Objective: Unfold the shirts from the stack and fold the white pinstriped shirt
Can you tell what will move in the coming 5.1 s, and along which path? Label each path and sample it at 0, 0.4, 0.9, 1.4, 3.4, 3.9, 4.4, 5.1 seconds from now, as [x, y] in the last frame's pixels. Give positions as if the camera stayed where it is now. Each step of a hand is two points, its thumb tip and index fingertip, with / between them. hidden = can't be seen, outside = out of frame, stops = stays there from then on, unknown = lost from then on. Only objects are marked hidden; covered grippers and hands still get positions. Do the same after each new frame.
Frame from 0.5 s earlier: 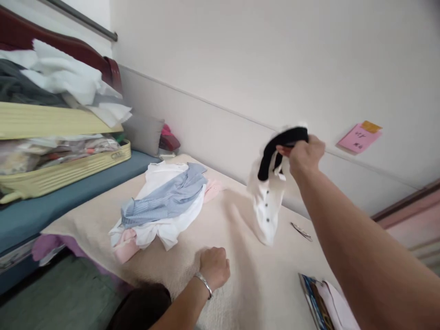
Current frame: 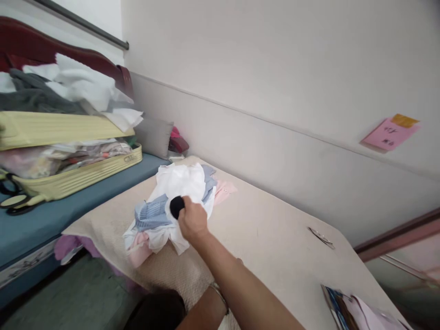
pale pink shirt: [375, 316] [375, 316] [375, 316] [375, 316] [257, 144] [194, 201] [189, 211] [189, 211]
right hand: [185, 208]/[182, 200] [221, 268]/[215, 250] outside/[398, 319] [391, 314]/[383, 308] [248, 126]/[231, 131] [144, 237]/[143, 233] [295, 296]/[287, 287] outside

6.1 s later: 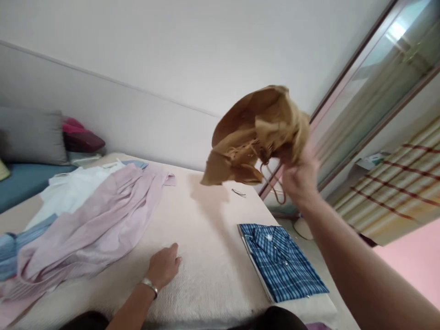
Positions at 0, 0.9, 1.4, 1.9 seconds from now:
mustard brown shirt: hidden [177, 153] [61, 198] [74, 207]

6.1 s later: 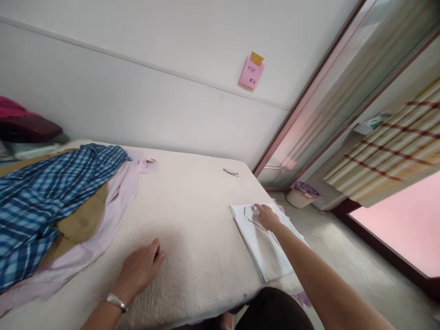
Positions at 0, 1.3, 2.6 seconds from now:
white pinstriped shirt: [268, 240] [233, 127] [132, 210]
left hand: [161, 252]/[157, 256] [159, 254]/[158, 253] [63, 237]/[77, 227]
right hand: [262, 215]/[255, 206] [339, 86]/[329, 65] [183, 251]/[179, 244]

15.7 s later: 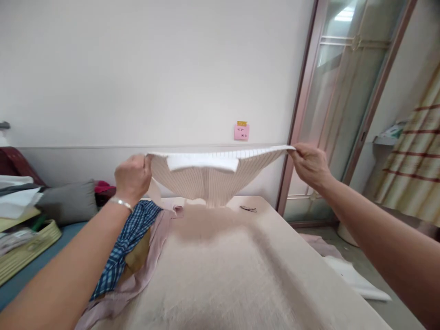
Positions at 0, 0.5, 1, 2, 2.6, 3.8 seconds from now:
white pinstriped shirt: [210, 176] [219, 241] [219, 253] [218, 257] [215, 261] [215, 261]
left hand: [150, 159]/[141, 167] [178, 270]/[177, 276] [178, 296]/[176, 304] [194, 328]/[208, 315] [203, 286]/[202, 268] [203, 274]/[200, 259]
right hand: [288, 149]/[285, 155] [286, 258]/[284, 262] [298, 275]/[297, 281] [261, 312]/[248, 306] [228, 275]/[229, 262] [224, 270]/[223, 256]

